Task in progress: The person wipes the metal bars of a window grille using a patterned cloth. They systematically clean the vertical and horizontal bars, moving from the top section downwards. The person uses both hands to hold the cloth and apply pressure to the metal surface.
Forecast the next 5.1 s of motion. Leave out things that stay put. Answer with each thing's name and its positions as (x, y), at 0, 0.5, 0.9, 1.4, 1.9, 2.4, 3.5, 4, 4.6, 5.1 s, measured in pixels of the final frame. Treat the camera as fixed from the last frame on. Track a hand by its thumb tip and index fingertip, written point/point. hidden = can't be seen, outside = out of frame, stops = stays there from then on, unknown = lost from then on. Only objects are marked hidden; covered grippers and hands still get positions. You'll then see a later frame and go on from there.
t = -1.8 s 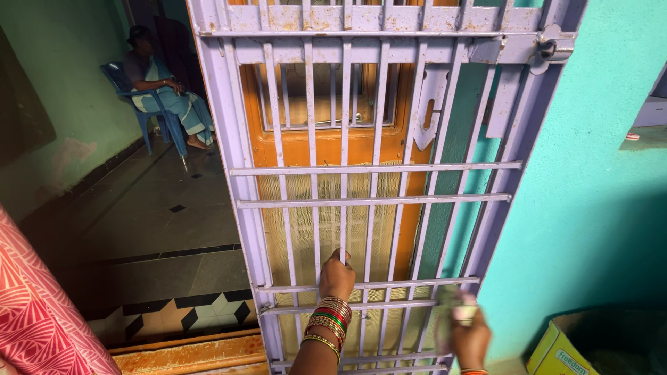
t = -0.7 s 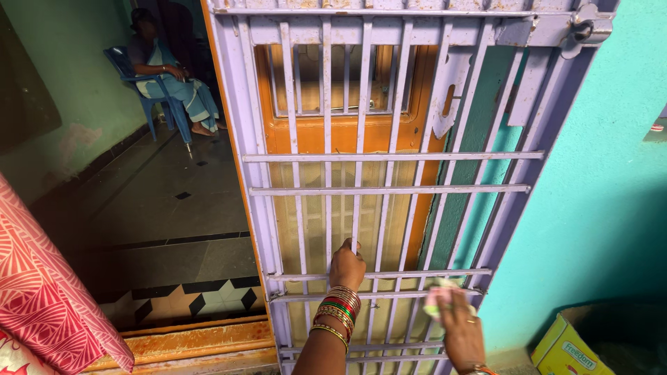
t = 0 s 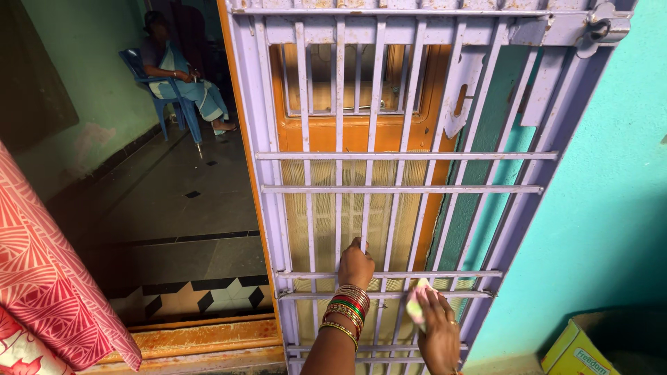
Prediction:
pink and green patterned cloth: (418, 300) (396, 296) (392, 300) (381, 295) (403, 300) (361, 300) (352, 286) (303, 289) (329, 279) (323, 294)
left hand: (365, 252)/(365, 244) (366, 254)/(365, 244) (365, 251)/(365, 244) (380, 249)/(361, 235) (386, 290)/(356, 255) (348, 301)/(344, 285) (365, 291)/(351, 282) (321, 302)/(303, 292) (353, 280)/(331, 278) (334, 302)/(317, 292)
right hand: (424, 321)/(420, 289) (399, 286)/(408, 280) (385, 317)/(406, 284) (379, 300)/(391, 280) (404, 295)/(409, 282) (412, 245)/(418, 233) (391, 248)/(386, 243) (396, 239)/(391, 236) stops

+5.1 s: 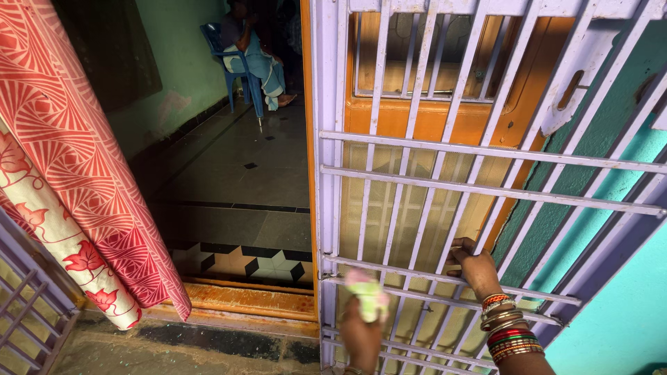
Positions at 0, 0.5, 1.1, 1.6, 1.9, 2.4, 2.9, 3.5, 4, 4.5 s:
pink and green patterned cloth: (366, 294) (350, 279) (361, 289) (396, 302) (399, 327) (405, 337) (349, 306) (354, 301) (355, 328) (331, 319)
left hand: (377, 304)/(360, 290) (363, 292)/(346, 281) (348, 297)/(349, 281) (384, 310)/(381, 293) (384, 338)/(384, 316) (394, 344)/(406, 333) (362, 311)/(341, 302) (366, 302)/(360, 293) (355, 335)/(349, 320) (332, 317)/(312, 298)

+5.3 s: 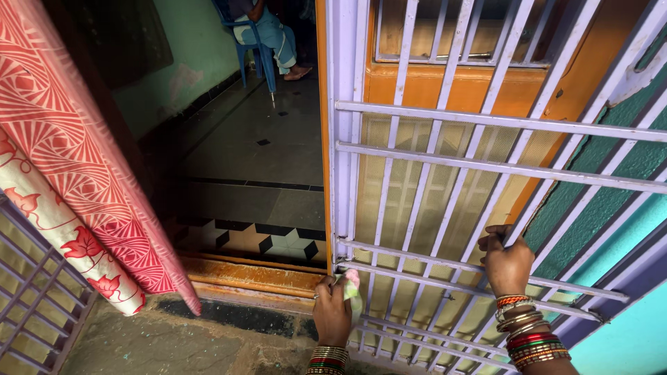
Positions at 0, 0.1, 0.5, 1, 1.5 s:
pink and green patterned cloth: (351, 291) (351, 288) (351, 293) (345, 290) (341, 300)

